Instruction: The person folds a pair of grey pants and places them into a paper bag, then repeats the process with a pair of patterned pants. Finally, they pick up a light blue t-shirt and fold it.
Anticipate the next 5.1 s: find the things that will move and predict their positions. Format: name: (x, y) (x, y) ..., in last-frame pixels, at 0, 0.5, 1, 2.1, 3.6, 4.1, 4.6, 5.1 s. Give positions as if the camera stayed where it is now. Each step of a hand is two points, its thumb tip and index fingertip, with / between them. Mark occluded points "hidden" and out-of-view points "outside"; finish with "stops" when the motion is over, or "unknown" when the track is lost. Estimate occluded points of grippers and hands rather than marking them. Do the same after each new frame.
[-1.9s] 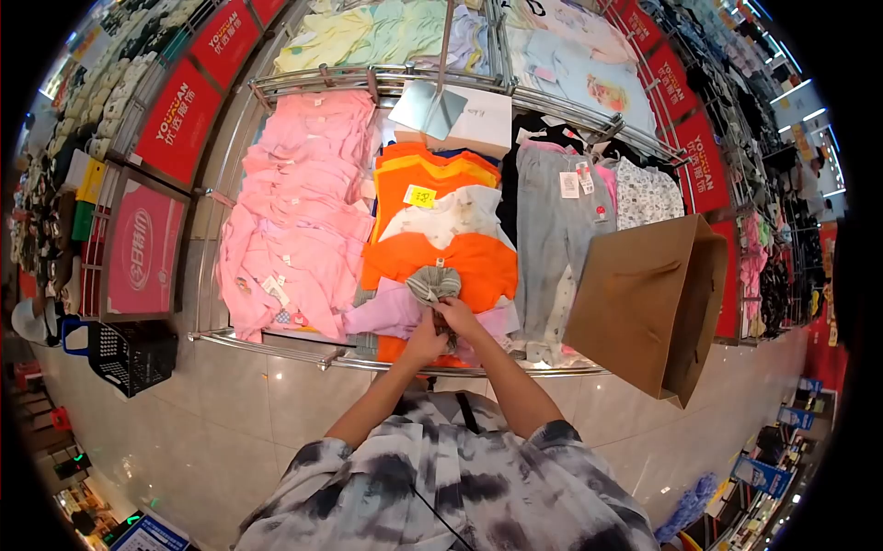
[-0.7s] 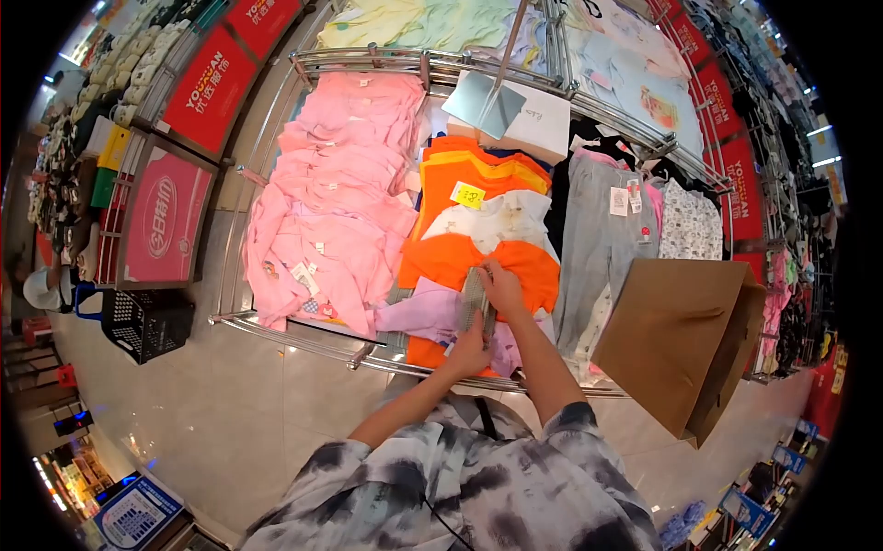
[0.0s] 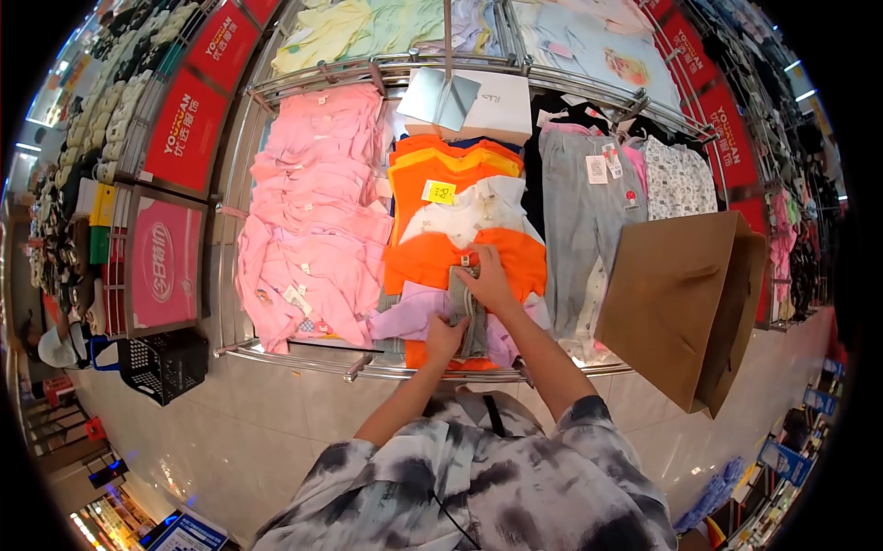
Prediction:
grey striped garment: (466, 306) (471, 320) (524, 417) (492, 475) (616, 538) (715, 480) (731, 323) (684, 338)
left hand: (464, 319)/(443, 319) (479, 341)/(468, 319) (508, 432)/(514, 405) (454, 478)/(469, 454) outside/(598, 526) (650, 524)/(672, 499) (664, 454)/(675, 442) (603, 338)/(608, 331)
right hand: (463, 271)/(472, 248) (482, 295)/(484, 285) (542, 428)/(542, 386) (492, 510)/(509, 467) (654, 534)/(678, 509) (765, 458)/(781, 429) (754, 271)/(763, 243) (672, 261)/(673, 244)

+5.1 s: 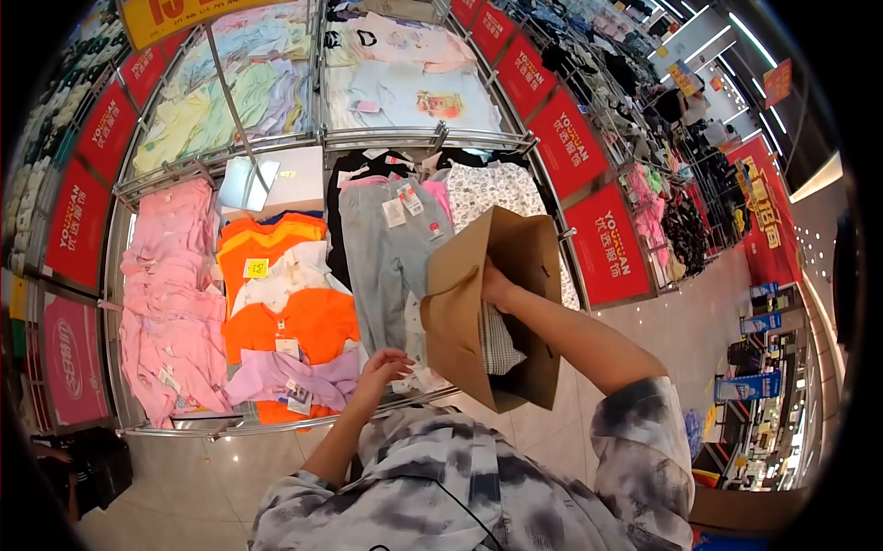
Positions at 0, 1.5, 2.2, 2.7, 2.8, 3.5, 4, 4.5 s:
grey striped garment: (498, 342) (544, 315) (663, 302) (647, 305) (647, 305) hidden hidden hidden
brown paper bag: (493, 309) (502, 306) (615, 283) stops
left hand: (398, 364)/(404, 356) (530, 314)/(530, 314) (656, 298)/(654, 299) (642, 307)/(634, 323) (634, 312)/(628, 328) (571, 353)/(563, 361) (369, 360)/(353, 355) (386, 359)/(370, 346)
right hand: (456, 275)/(462, 258) (569, 319)/(569, 335) (677, 292)/(673, 301) (672, 306)/(672, 307) (671, 308)/(675, 301) (703, 365)/(705, 365) (465, 357)/(462, 345) (466, 347)/(467, 339)

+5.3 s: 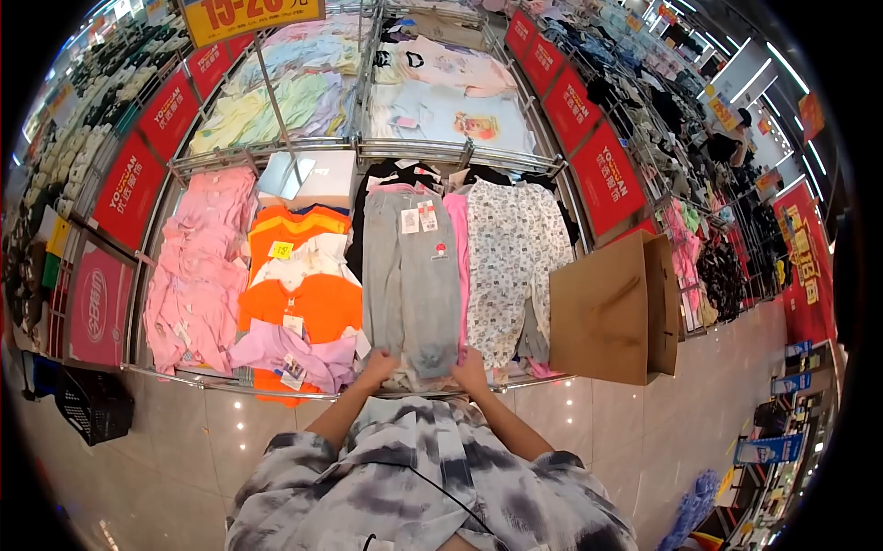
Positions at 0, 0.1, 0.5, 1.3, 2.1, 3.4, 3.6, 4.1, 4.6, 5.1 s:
grey pants with mushroom patch: (411, 275) (411, 275) (412, 275) (426, 301) (427, 238) (421, 293) (421, 293) (421, 287) (419, 284) (424, 268)
left hand: (398, 358)/(388, 354) (387, 351)/(390, 362) (377, 350)/(382, 357) (356, 360)/(362, 352) (403, 134)/(405, 137) (378, 286)/(376, 277) (397, 239)/(405, 226) (397, 233)/(410, 225) (404, 239)/(413, 229) (403, 210)/(399, 206)
right hand: (450, 363)/(461, 348) (446, 360)/(461, 352) (448, 358)/(451, 356) (534, 377)/(527, 358) (550, 155)/(545, 152) (484, 321)/(488, 305) (467, 250)/(461, 239) (450, 237)/(443, 233) (450, 228)/(446, 228) (459, 221)/(465, 218)

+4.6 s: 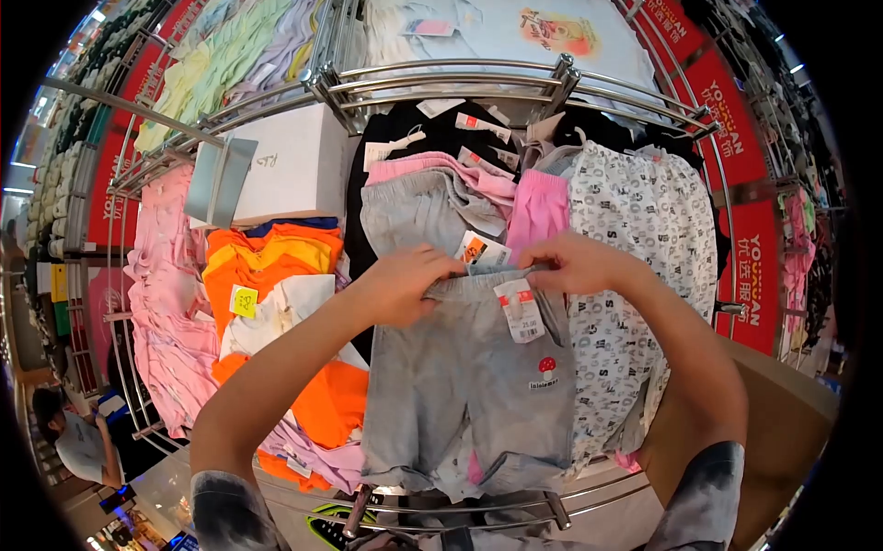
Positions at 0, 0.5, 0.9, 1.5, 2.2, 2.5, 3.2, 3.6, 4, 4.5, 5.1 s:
grey pants with mushroom patch: (469, 365) (477, 349) (477, 323) (480, 323) (478, 289) (475, 295) (464, 321) (476, 322) (464, 309) (462, 316) (477, 326)
left hand: (436, 300)/(455, 278) (427, 252)/(417, 240) (451, 219)/(431, 212) (432, 228)/(421, 225) (419, 191)/(405, 164) (429, 432)/(436, 402) (418, 490)/(419, 475) (523, 491)/(518, 463) (549, 481)/(526, 459) (539, 467)/(517, 450) (519, 501)/(511, 466)
right hand: (535, 285)/(527, 277) (557, 268)/(568, 257) (548, 222)/(549, 207) (548, 225)/(542, 211) (521, 183)/(516, 158) (511, 399)/(504, 365) (540, 492)/(539, 490) (526, 517)/(528, 507) (602, 379)/(591, 368) (531, 203)/(536, 189) (539, 199)/(538, 170)

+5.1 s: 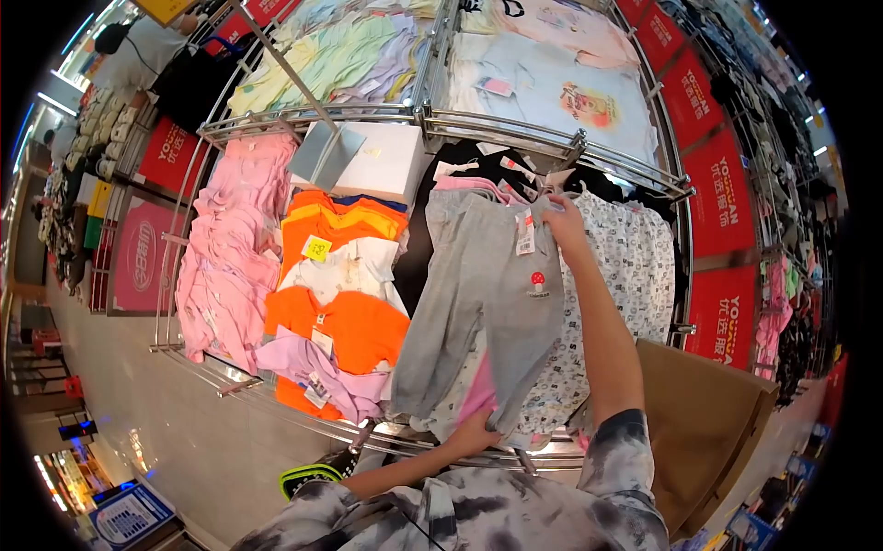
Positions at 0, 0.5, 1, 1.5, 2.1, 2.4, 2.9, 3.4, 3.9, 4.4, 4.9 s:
grey pants with mushroom patch: (490, 296) (448, 299) (446, 302) (447, 306) (459, 320) (467, 352) (452, 420) (443, 464) (452, 498) (451, 439) (439, 373)
left hand: (500, 435)/(497, 408) (424, 414)/(429, 405) (392, 412)/(390, 405) (398, 403)/(387, 395) (405, 408)/(408, 403) (423, 436)/(430, 432) (437, 492)/(436, 477) (429, 518)/(425, 504) (453, 543)/(453, 534) (455, 495)/(464, 478) (425, 361)/(417, 344)
right hand: (543, 215)/(546, 200) (458, 198)/(475, 182) (468, 241)/(479, 218) (444, 402)/(452, 390) (443, 409)/(436, 406) (451, 451)/(451, 436) (461, 495)/(482, 469) (456, 529)/(456, 520) (474, 537)/(481, 533) (467, 502)/(472, 483) (443, 353)/(449, 343)

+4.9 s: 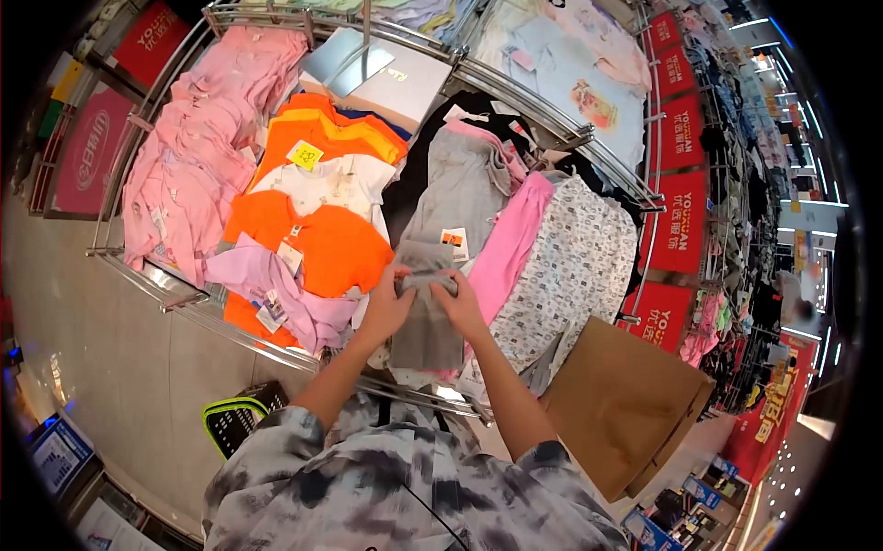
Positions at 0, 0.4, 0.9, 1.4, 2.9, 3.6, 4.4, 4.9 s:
grey pants with mushroom patch: (425, 306) (424, 286) (426, 311) (441, 406) (456, 340) (451, 341) (465, 328) (463, 318)
left hand: (413, 292)/(407, 273) (411, 250)/(411, 225) (422, 281)/(423, 255) (434, 425)/(439, 402) (434, 385)/(438, 369) (419, 387)/(436, 371) (462, 361)/(456, 317) (462, 308)/(439, 287)
right hand: (433, 286)/(438, 278) (428, 253)/(437, 234) (431, 281)/(434, 255) (451, 429)/(459, 414) (466, 390)/(468, 375) (460, 385)/(452, 371) (476, 339)/(468, 329) (471, 320)/(492, 316)

